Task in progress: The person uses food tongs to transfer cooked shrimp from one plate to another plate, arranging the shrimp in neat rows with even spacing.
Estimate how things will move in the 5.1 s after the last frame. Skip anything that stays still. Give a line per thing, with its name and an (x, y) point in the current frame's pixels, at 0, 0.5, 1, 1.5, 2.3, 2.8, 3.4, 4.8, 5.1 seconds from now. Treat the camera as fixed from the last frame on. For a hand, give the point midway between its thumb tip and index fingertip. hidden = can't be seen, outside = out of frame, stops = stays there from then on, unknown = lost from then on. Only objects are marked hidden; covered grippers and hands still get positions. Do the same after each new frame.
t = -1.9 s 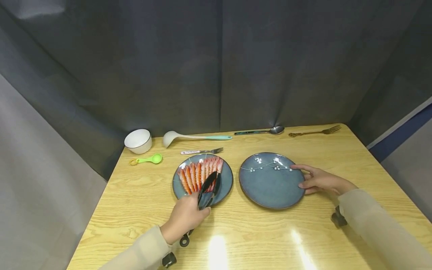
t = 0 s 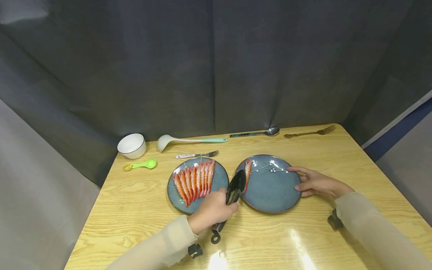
black and steel food tongs: (229, 202) (201, 203) (194, 202) (194, 199) (215, 197) (237, 198) (233, 196) (189, 201) (192, 200)
cooked shrimp: (211, 176) (211, 176) (211, 176) (209, 176) (236, 175) (255, 178) (252, 176) (254, 173) (254, 173)
left hand: (239, 201) (210, 196) (201, 195) (205, 195) (228, 193) (247, 195) (243, 194) (199, 195) (202, 195)

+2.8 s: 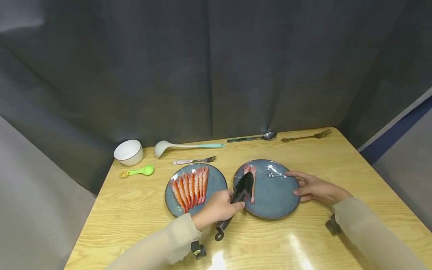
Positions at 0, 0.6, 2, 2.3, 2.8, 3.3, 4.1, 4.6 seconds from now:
black and steel food tongs: (236, 203) (232, 202) (187, 208) (190, 207) (191, 206) (230, 202) (239, 201) (238, 199)
cooked shrimp: (205, 183) (205, 183) (205, 183) (205, 183) (205, 183) (246, 180) (259, 179) (257, 174)
left hand: (246, 201) (241, 200) (197, 201) (200, 201) (203, 201) (240, 198) (247, 200) (246, 196)

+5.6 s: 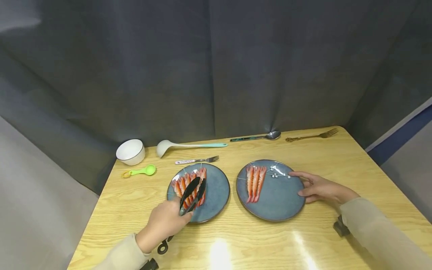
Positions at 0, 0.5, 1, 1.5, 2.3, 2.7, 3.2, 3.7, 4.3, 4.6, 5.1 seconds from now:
black and steel food tongs: (184, 212) (187, 213) (224, 210) (248, 208) (251, 214) (249, 214) (218, 208) (186, 212) (187, 214) (188, 214) (212, 209)
cooked shrimp: (202, 184) (206, 183) (245, 184) (268, 185) (267, 181) stops
cooked shrimp: (198, 181) (198, 181) (198, 181) (198, 181) (198, 181) (198, 181) (198, 181) (198, 181) (205, 188) (205, 187) (235, 183)
left hand: (195, 206) (201, 207) (236, 206) (258, 206) (260, 212) (258, 212) (228, 203) (195, 206) (200, 212) (201, 211) (225, 204)

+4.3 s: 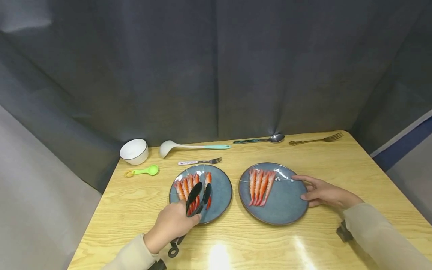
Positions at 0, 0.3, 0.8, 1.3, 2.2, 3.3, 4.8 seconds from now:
black and steel food tongs: (190, 215) (190, 215) (215, 211) (255, 210) (256, 208) (196, 213) (185, 213)
cooked shrimp: (209, 190) (209, 189) (239, 185) (275, 188) stops
cooked shrimp: (196, 183) (196, 183) (196, 183) (196, 183) (196, 183) (196, 183) (205, 189)
left hand: (202, 214) (204, 212) (227, 206) (263, 212) (264, 211) (209, 205) (198, 210)

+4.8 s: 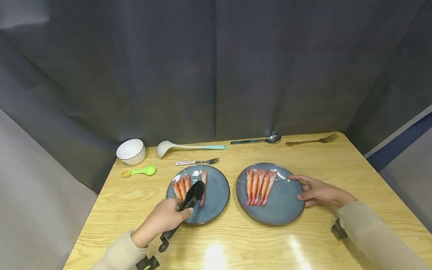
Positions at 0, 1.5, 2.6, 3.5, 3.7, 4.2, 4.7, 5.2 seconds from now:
black and steel food tongs: (183, 213) (254, 206) (176, 207) (176, 212) (176, 214) (180, 213) (203, 207) (250, 206)
cooked shrimp: (203, 188) (278, 185) stops
cooked shrimp: (188, 184) (188, 184) (188, 184) (200, 192) (199, 193) (206, 191) (229, 184) (275, 186)
left hand: (195, 209) (264, 206) (191, 203) (190, 210) (190, 212) (194, 210) (216, 200) (260, 203)

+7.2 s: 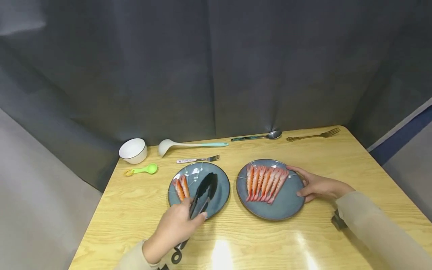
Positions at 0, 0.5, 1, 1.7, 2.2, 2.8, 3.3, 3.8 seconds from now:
black and steel food tongs: (196, 213) (172, 219) (180, 214) (186, 214) (238, 210) (265, 212) (267, 218) (269, 222)
cooked shrimp: (185, 187) (185, 187) (195, 191) (208, 188) (261, 188) (287, 188) (283, 187) (283, 189)
left hand: (208, 205) (185, 212) (194, 211) (201, 208) (248, 207) (275, 210) (273, 216) (273, 211)

